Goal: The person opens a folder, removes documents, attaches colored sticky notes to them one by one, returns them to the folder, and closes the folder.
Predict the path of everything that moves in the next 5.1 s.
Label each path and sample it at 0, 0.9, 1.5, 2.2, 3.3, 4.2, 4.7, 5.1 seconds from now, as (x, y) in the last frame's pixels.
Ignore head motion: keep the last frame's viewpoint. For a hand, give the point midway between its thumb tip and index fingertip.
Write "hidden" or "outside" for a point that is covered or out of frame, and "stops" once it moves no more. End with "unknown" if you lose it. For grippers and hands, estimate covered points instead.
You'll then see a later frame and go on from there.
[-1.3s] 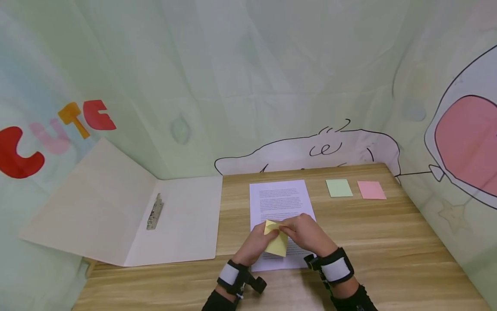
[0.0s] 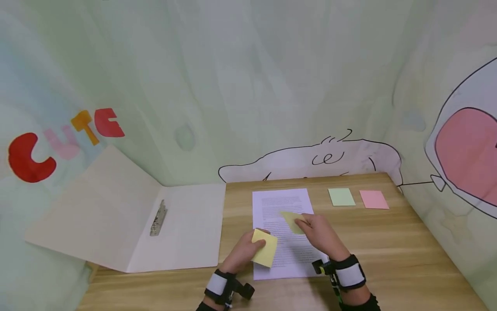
yellow sticky note pad: (265, 248) (219, 282) (213, 290) (217, 290) (221, 298) stops
single yellow sticky note: (294, 222) (291, 226) (287, 230) (278, 226) (268, 204) (264, 203) (268, 200) (270, 198)
left hand: (257, 236) (211, 268) (204, 276) (208, 270) (252, 208) (253, 214) stops
right hand: (287, 225) (287, 229) (284, 233) (275, 229) (263, 202) (257, 211) (247, 211) (247, 208)

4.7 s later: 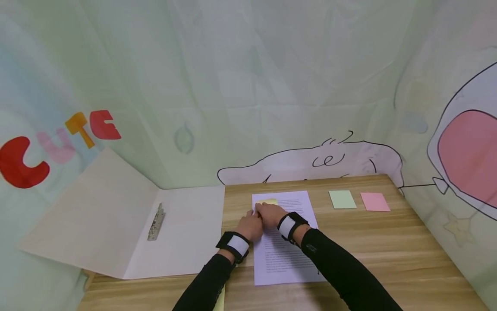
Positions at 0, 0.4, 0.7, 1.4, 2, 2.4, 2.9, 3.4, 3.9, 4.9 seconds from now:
green sticky note pad: (342, 199) (342, 199) (342, 199) (342, 199) (342, 199) (342, 199) (342, 197) (340, 196) (342, 196) (315, 200)
right hand: (247, 214) (247, 211) (252, 208) (268, 205) (283, 202) (303, 199) (320, 203) (323, 205) (326, 196) (310, 203)

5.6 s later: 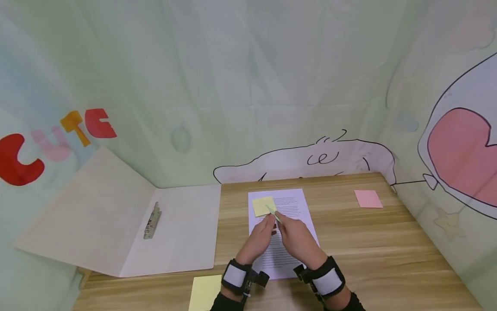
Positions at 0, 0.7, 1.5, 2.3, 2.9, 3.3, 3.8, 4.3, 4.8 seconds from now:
green sticky note pad: (273, 214) (271, 219) (273, 223) (275, 233) (272, 233) (270, 234) (243, 243) (208, 261) (176, 285)
single green sticky note: hidden hidden hidden (275, 220) (278, 216) (284, 211) (279, 216) (287, 222) (295, 223)
left hand: (265, 212) (257, 206) (260, 207) (270, 218) (267, 219) (264, 221) (236, 229) (202, 247) (172, 266)
right hand: (267, 217) (262, 226) (267, 218) (268, 220) (275, 215) (278, 212) (275, 217) (278, 222) (286, 224)

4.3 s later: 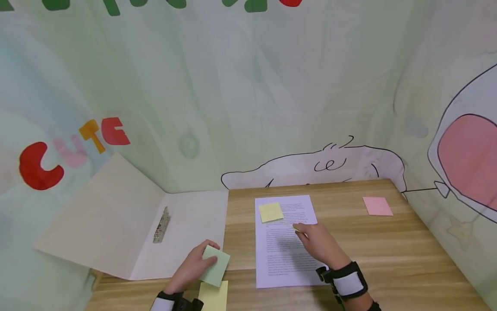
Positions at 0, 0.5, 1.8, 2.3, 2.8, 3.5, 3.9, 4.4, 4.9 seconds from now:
green sticky note pad: (214, 265) (183, 287) (177, 298) (175, 293) stops
single green sticky note: (294, 228) (302, 229) (309, 230) (302, 235) (293, 243) (292, 253) (292, 253) (298, 251) (299, 249)
left hand: (210, 251) (180, 270) (168, 283) (189, 261) (257, 253) (282, 261) (284, 265) (284, 270) (282, 274)
right hand: (284, 228) (292, 230) (299, 231) (295, 236) (289, 241) (289, 253) (289, 257) (286, 264) (280, 259)

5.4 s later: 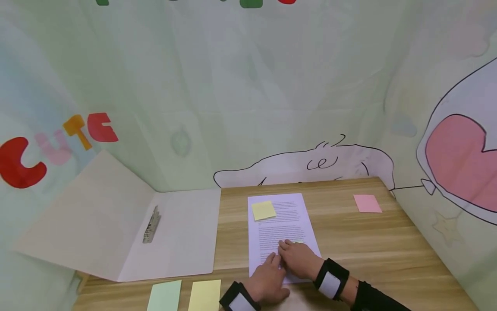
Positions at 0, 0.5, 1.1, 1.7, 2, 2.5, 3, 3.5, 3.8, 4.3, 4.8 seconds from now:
single green sticky note: (294, 245) (287, 254) (294, 255) (294, 255) (294, 255) (294, 255) (294, 252) (292, 245) (290, 241) hidden hidden
stapled printed document: (281, 237) (281, 237) (281, 237) (281, 237) (281, 237) (281, 237) (282, 235) (282, 236) (284, 239) (287, 246) (288, 251)
left hand: (276, 278) (278, 274) (279, 274) (274, 273) (275, 273) (274, 275) (274, 268) (275, 255) (273, 250) (250, 228) (213, 210)
right hand: (271, 252) (284, 249) (296, 251) (301, 262) (302, 258) (302, 257) (297, 250) (302, 248) (298, 254) (298, 258) (301, 263)

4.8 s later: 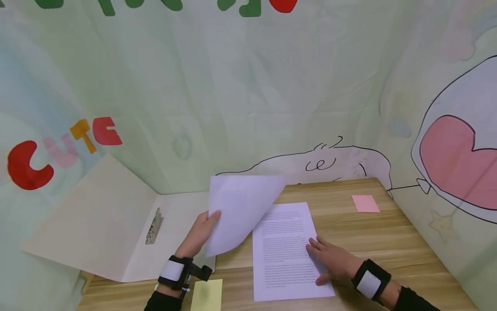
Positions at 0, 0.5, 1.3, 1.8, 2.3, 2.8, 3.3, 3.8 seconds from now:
stapled printed document: (288, 250) (290, 254) (291, 260) stops
left hand: (214, 210) (198, 202) (187, 202) (185, 206) (183, 209) (181, 208) (178, 206) (215, 224)

